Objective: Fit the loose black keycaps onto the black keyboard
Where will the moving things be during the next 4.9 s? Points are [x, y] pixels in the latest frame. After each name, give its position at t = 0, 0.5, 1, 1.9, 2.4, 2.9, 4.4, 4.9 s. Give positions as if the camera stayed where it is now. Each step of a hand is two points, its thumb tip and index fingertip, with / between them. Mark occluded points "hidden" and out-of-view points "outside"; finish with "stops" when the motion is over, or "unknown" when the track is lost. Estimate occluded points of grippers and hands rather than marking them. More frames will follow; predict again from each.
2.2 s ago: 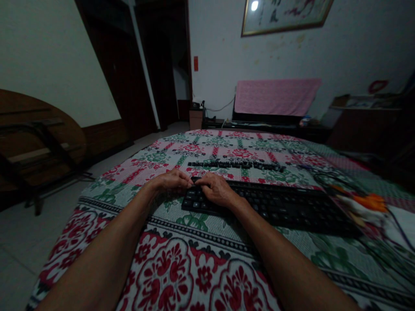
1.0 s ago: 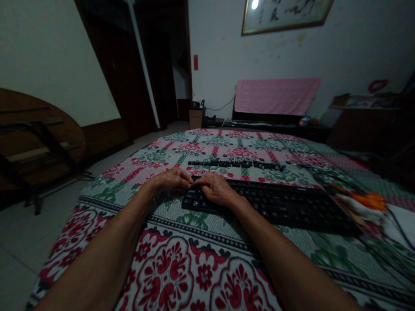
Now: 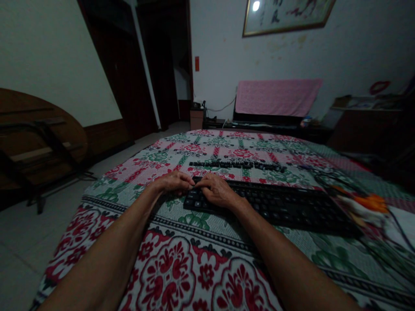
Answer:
black keyboard: [267, 205] [267, 205] [267, 205] [267, 205] [267, 205] [259, 202] [250, 196] [256, 196]
left hand: [192, 188]/[194, 186] [192, 184]/[192, 183] [187, 181]/[189, 180] [186, 182]/[187, 180] [187, 182]/[189, 179] [189, 181]/[191, 180] [185, 177]/[186, 178] [182, 173]/[182, 175]
right hand: [203, 187]/[194, 187] [227, 178]/[218, 174] [251, 198]/[242, 191] [258, 196]/[249, 189] [288, 182]/[282, 179] [302, 184]/[299, 183] [294, 183]/[288, 186] [260, 180]/[252, 178]

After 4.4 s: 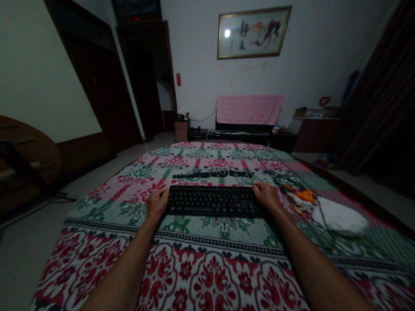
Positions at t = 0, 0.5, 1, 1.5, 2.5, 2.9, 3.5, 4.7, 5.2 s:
black keycap: hidden hidden hidden hidden hidden hidden hidden [251, 176] [262, 180]
left hand: [168, 190]/[169, 191] [165, 187]/[166, 188] [172, 188]/[173, 188] [176, 188]/[176, 187] [174, 188]/[174, 185] [174, 188]/[174, 185] [201, 185]/[199, 178] [216, 186]/[214, 190] [216, 188]/[213, 190]
right hand: [256, 187]/[253, 189] [229, 187]/[225, 185] [224, 186]/[221, 188] [270, 184]/[270, 188] [267, 185]/[264, 184] [272, 185]/[266, 183] [268, 184]/[264, 185] [252, 178]/[251, 177] [265, 181]/[263, 183]

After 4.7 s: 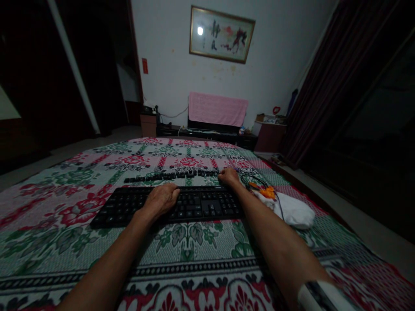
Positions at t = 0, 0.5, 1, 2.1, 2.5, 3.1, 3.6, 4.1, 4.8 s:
black keycap: [220, 175] [230, 179] [234, 187] [234, 189] [233, 190] [234, 190] [232, 190] hidden hidden
right hand: [221, 176]/[220, 176] [233, 180]/[231, 182] [238, 192]/[236, 193] [237, 194]/[234, 193] [235, 191]/[236, 194] [235, 192]/[237, 196] [235, 192]/[236, 194] [219, 177]/[217, 171] [216, 176]/[216, 174]

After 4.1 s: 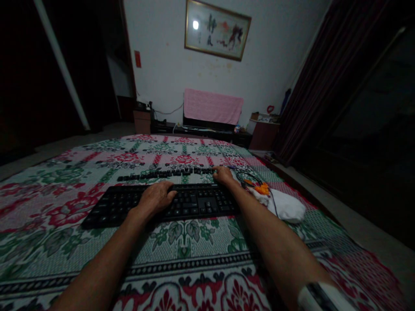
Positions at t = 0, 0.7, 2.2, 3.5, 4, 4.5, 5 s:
black keycap: hidden [212, 171] [215, 172] [224, 187] stops
right hand: [215, 174]/[212, 168] [212, 173]/[212, 172] [216, 175]/[215, 173] [225, 188]/[226, 191] stops

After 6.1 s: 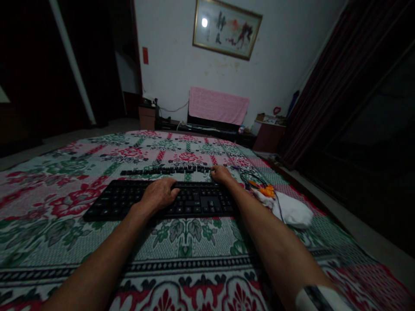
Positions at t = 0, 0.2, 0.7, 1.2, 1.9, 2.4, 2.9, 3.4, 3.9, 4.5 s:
black keycap: hidden [212, 169] [212, 171] [214, 171] [224, 185] stops
right hand: [213, 172]/[211, 170] [213, 172]/[211, 174] [213, 174]/[211, 172] [215, 174]/[213, 174] [228, 191]/[223, 188] [226, 189]/[223, 189] [225, 187]/[225, 189] [228, 190]/[223, 189] stops

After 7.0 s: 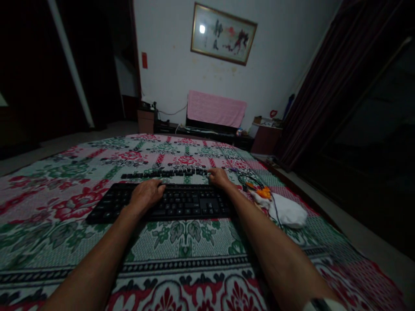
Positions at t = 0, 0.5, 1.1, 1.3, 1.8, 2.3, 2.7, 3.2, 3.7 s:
black keycap: hidden [209, 172] [211, 172] [216, 177] [216, 187] stops
right hand: [212, 176]/[208, 171] [208, 175]/[206, 174] [212, 175]/[209, 172] [217, 180]/[214, 176] [220, 192]/[216, 190] stops

